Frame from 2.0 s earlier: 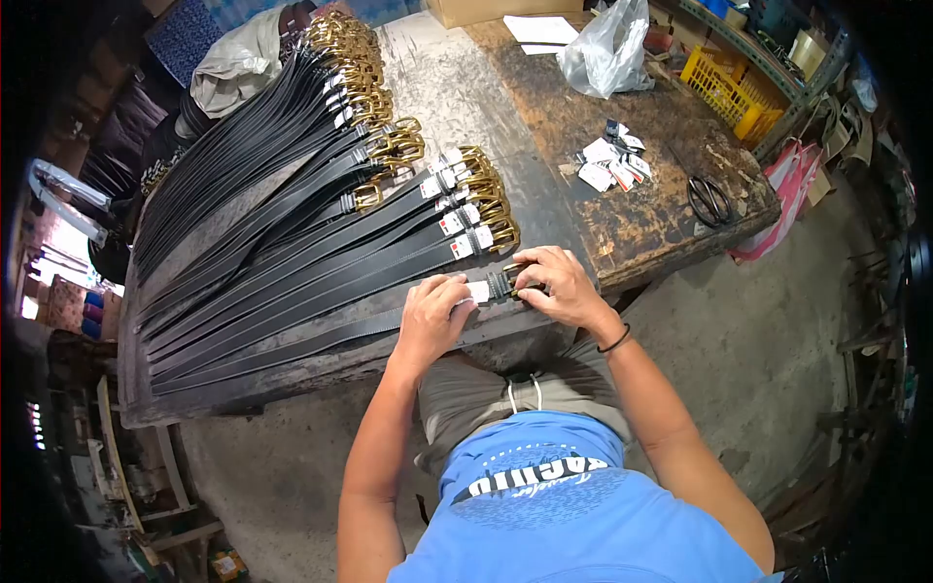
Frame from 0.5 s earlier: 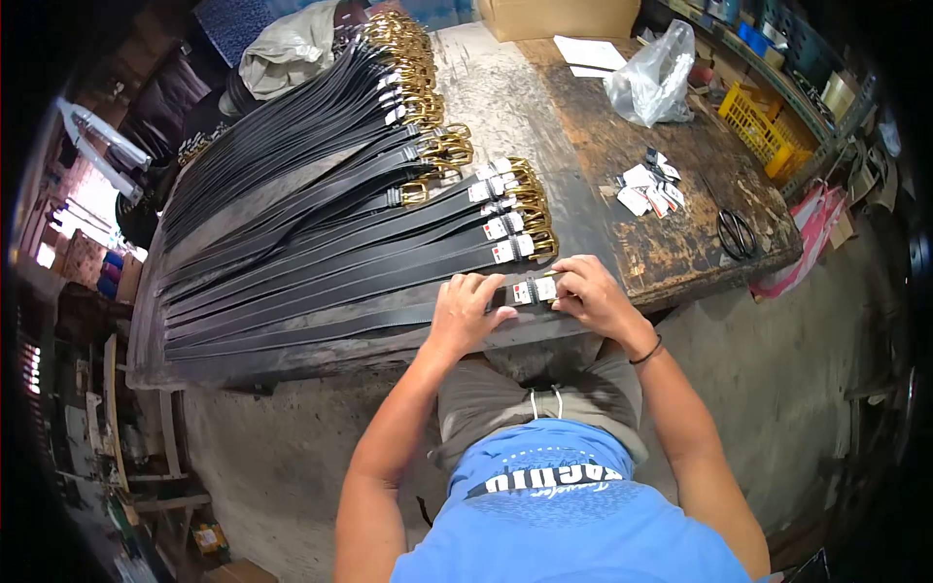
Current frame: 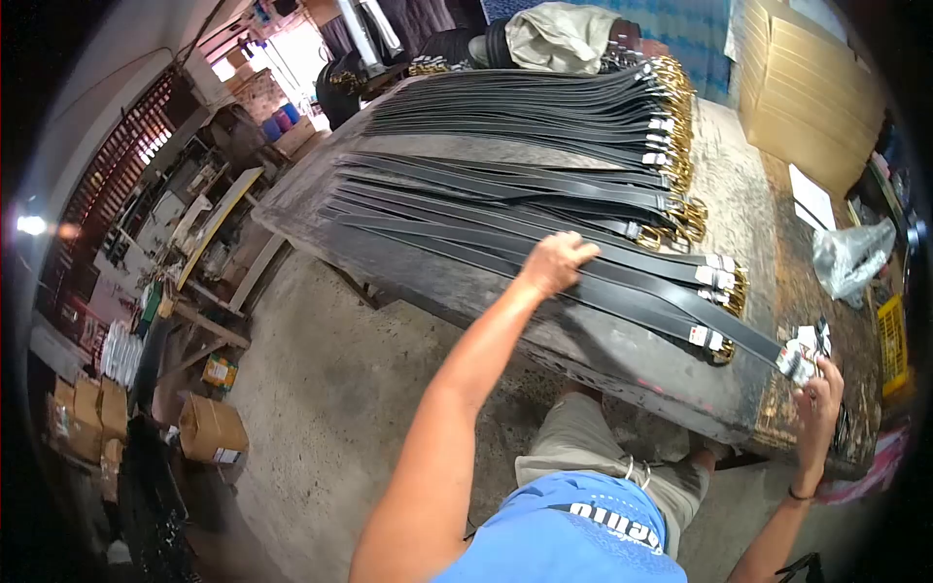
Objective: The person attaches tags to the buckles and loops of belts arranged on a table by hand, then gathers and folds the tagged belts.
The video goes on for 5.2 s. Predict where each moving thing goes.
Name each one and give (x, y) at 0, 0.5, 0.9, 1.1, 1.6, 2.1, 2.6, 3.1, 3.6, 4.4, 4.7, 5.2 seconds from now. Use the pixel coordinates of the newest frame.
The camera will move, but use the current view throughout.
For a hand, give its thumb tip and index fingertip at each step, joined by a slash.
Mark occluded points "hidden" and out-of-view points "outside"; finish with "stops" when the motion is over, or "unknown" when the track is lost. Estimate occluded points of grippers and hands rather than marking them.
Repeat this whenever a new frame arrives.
black belt with gold buckle: (561, 258) (591, 282) (564, 266) (524, 256) stops
black belt with gold buckle: hidden hidden hidden hidden hidden (517, 186) (506, 176) (485, 206) (479, 263) (475, 265) (470, 250) (475, 236)
black belt with gold buckle: hidden hidden hidden hidden hidden (521, 179) (510, 164) (490, 196) (485, 247) (508, 245) (513, 186) (528, 201)
small white tag: (789, 360) (747, 344) (699, 314) stops
left hand: (573, 267)/(594, 250) (561, 291)/(564, 253) (535, 287)/(525, 239) (539, 288)/(531, 242) (536, 270)/(514, 230) (539, 269)/(513, 231) (537, 266)/(511, 229) (490, 254)/(524, 244) (520, 311)/(533, 304) (487, 310)/(517, 321) (502, 315)/(530, 323) (521, 292)/(551, 294)
right hand: (801, 392)/(810, 389) (762, 371)/(775, 364) (720, 340)/(728, 332) (735, 316)/(742, 312) (669, 229)/(670, 214) (642, 219)/(646, 204) (635, 160)/(634, 149) (570, 292)/(573, 245) (557, 361)/(564, 341) (581, 340)/(576, 333) (634, 236)/(637, 219) (594, 361)/(591, 309)

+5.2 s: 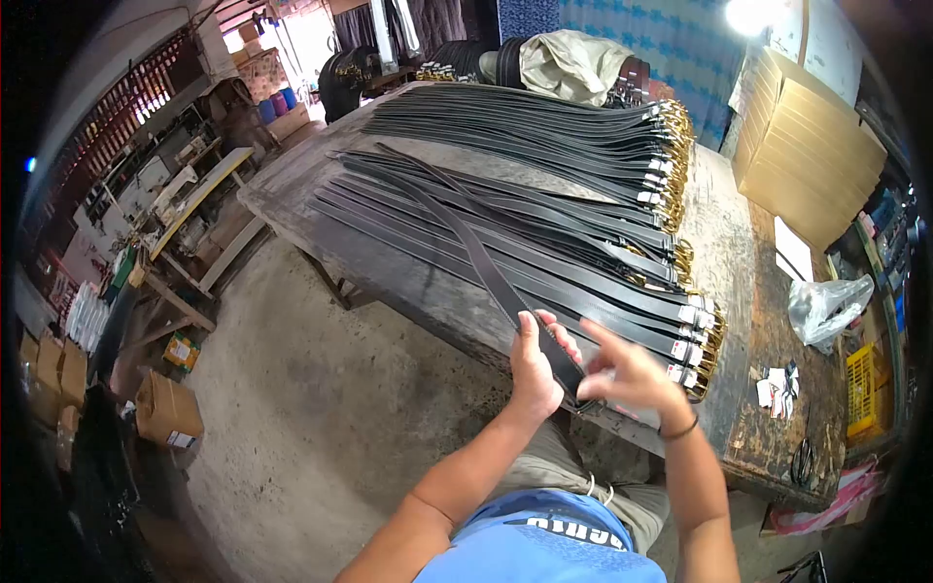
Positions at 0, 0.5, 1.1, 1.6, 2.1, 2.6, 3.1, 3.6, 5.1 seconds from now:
black belt with gold buckle: (475, 251) (552, 333) (608, 377) (571, 358) (571, 361) (556, 349) stops
left hand: (521, 313)/(548, 317) (540, 306)/(539, 309) (514, 307)/(512, 326) (637, 405)/(635, 391) (669, 429)/(674, 399) (671, 423)/(676, 391) (674, 412)/(678, 381) (645, 433)/(641, 433) (667, 405)/(662, 399)
right hand: (583, 386)/(584, 336) (768, 480)/(772, 473) (774, 456)/(773, 457) (703, 417)/(706, 415) (769, 423)/(767, 421) (766, 361)/(764, 362) (804, 387)/(805, 379) (677, 441)/(678, 430) (697, 407)/(698, 405)

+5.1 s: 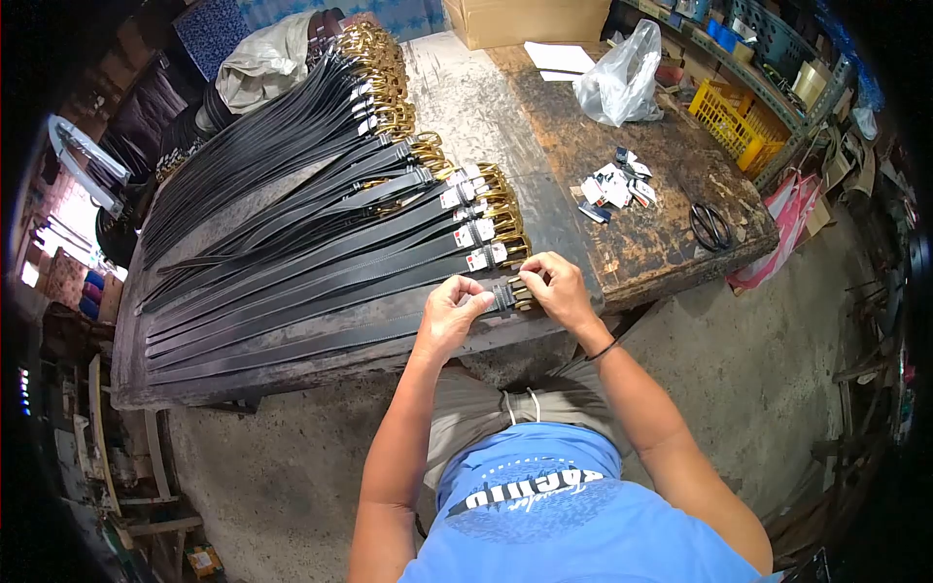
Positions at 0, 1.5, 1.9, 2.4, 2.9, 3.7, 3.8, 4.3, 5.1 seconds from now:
black belt with gold buckle: (347, 338) (310, 348) (335, 339) (348, 339) (342, 340) (342, 268) (338, 277) (347, 272) (316, 282)
small white tag: hidden (508, 311) (478, 307) (488, 304) (493, 300) (596, 206) (627, 212) (501, 217) (459, 218)
left hand: (487, 297)/(481, 294) (498, 303)/(493, 297) (474, 318)/(461, 304) (491, 320)/(495, 302) (500, 314)/(490, 284) (362, 274)/(353, 236) (402, 281)/(385, 233) (317, 301)/(306, 259) (295, 284)/(265, 271)
right hand: (524, 273)/(525, 269) (511, 295)/(507, 289) (534, 292)/(537, 283) (527, 312)/(530, 302) (526, 309)/(536, 300) (633, 221)/(647, 220) (663, 228)/(674, 229) (537, 223)/(543, 212) (420, 192)/(425, 176)

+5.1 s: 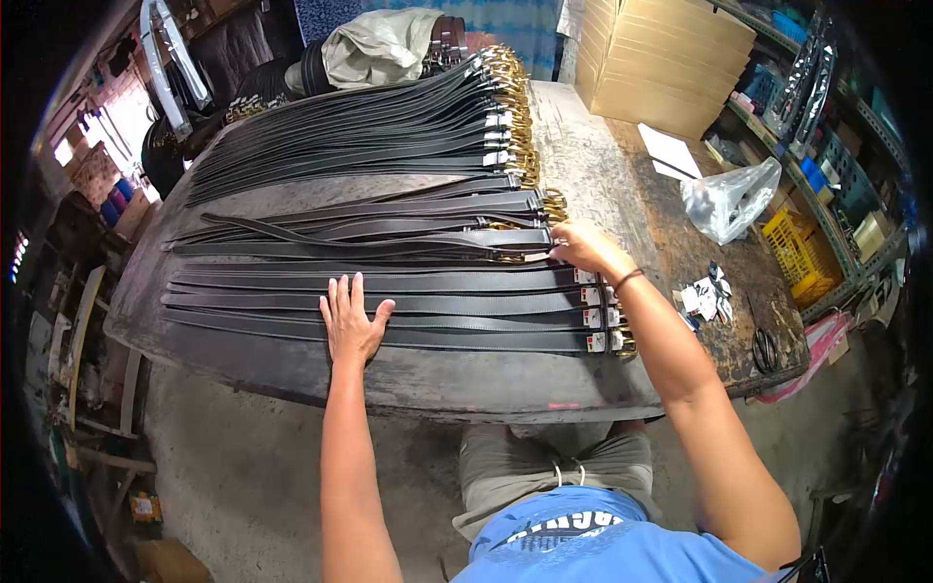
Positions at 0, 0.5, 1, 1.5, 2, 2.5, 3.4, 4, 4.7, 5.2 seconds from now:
black belt with gold buckle: (386, 242) (364, 223) (364, 254) (404, 263) (431, 293) (447, 326) (423, 387) (444, 392) (461, 394) (461, 394)
black belt with gold buckle: (391, 230) (365, 221) (368, 259) (404, 250) stops
left hand: (392, 302)/(355, 273) (396, 301)/(346, 268) (386, 289)/(339, 258) (316, 269)/(312, 249) (325, 260)/(318, 236) (346, 301)/(353, 289) (535, 335)/(530, 311) (568, 325)/(566, 323) (590, 470)/(581, 468) (609, 427)/(616, 407)
right hand: (553, 254)/(558, 238) (544, 193)/(550, 188) (576, 271)/(556, 242) (674, 325)/(668, 290) (731, 329)/(726, 299) (792, 335)/(794, 323) (607, 412)/(624, 372) (615, 409)/(630, 377) (680, 295)/(681, 298) (626, 428)/(627, 422)

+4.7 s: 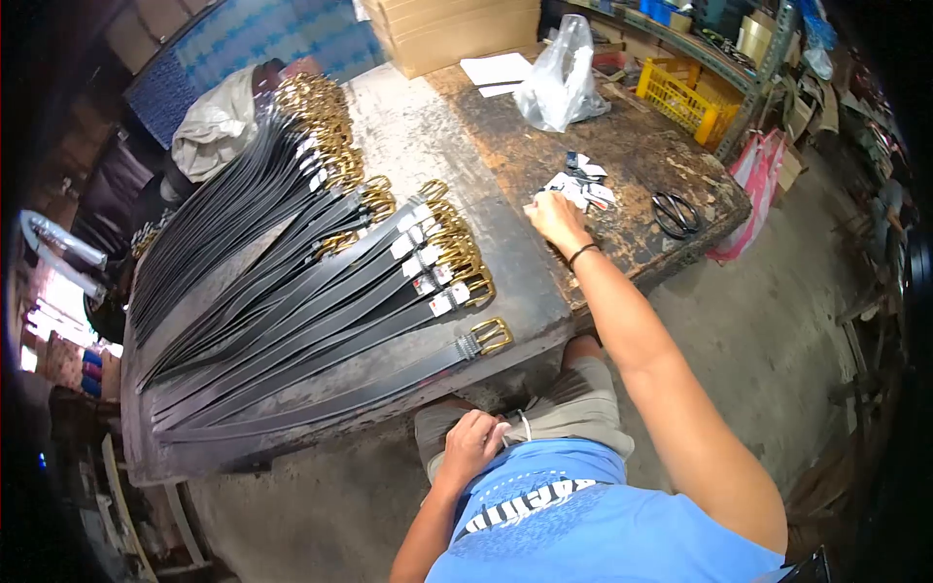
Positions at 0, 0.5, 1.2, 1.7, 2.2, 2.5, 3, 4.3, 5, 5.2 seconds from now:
black belt with gold buckle: (335, 404) (335, 404) (331, 408) (330, 404) (326, 407) (330, 405) (323, 409) (297, 418) (330, 406) (334, 404)
small white tag: (535, 206) hidden hidden hidden hidden hidden hidden (471, 349) (441, 356) (443, 356)
left hand: (502, 426)/(493, 427) (462, 387)/(461, 366) (424, 390)/(413, 392) (433, 364)/(427, 365) (443, 356)/(438, 355) (439, 355)/(433, 355) (469, 359)/(448, 353) (456, 347)/(452, 347) (440, 357)/(422, 346) (446, 370)/(433, 359)
right hand: (531, 208)/(538, 209) (475, 385)/(475, 377) (491, 340)/(491, 332) (484, 337)/(484, 326) (486, 337)/(485, 325) (488, 337)/(480, 322) (485, 333)/(486, 324) (473, 343)/(453, 325) (493, 322)/(490, 312) (498, 345)/(500, 334)

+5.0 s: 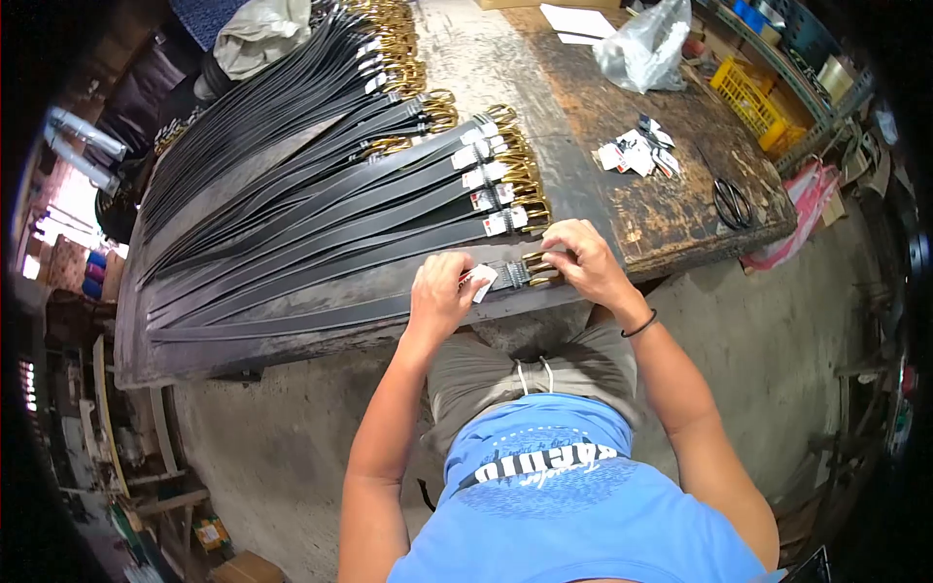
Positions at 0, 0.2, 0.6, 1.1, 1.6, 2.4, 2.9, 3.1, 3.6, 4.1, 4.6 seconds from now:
black belt with gold buckle: (350, 315) (354, 314) (356, 313) (354, 312) (350, 312) (333, 230) (350, 223) (343, 217) (332, 235) stops
black belt with gold buckle: (335, 189) (335, 189) (335, 189) (335, 189) (335, 189) (335, 189) (335, 189) (335, 189) (359, 206) (353, 215) (341, 244)
small white tag: (481, 281) (485, 280) (503, 277) (498, 278) (506, 275) (620, 168) (520, 156) (470, 154) (471, 163) stops
left hand: (484, 280)/(468, 265) (489, 295)/(478, 280) (497, 296)/(497, 280) (504, 292)/(494, 261) (508, 299)/(499, 257) (371, 233)/(359, 195) (321, 255)/(308, 218) (297, 253)/(272, 217) (308, 247)/(269, 227) (308, 244)/(263, 225) (298, 251)/(253, 233)
right hand: (550, 254)/(550, 243) (549, 280)/(553, 269) (546, 287)/(550, 276) (546, 288)/(552, 277) (547, 286)/(552, 275) (668, 188)/(672, 186) (562, 163)/(567, 151) (510, 157)/(514, 147) (507, 110)/(503, 105) (489, 99)/(486, 83) (551, 238)/(538, 199)

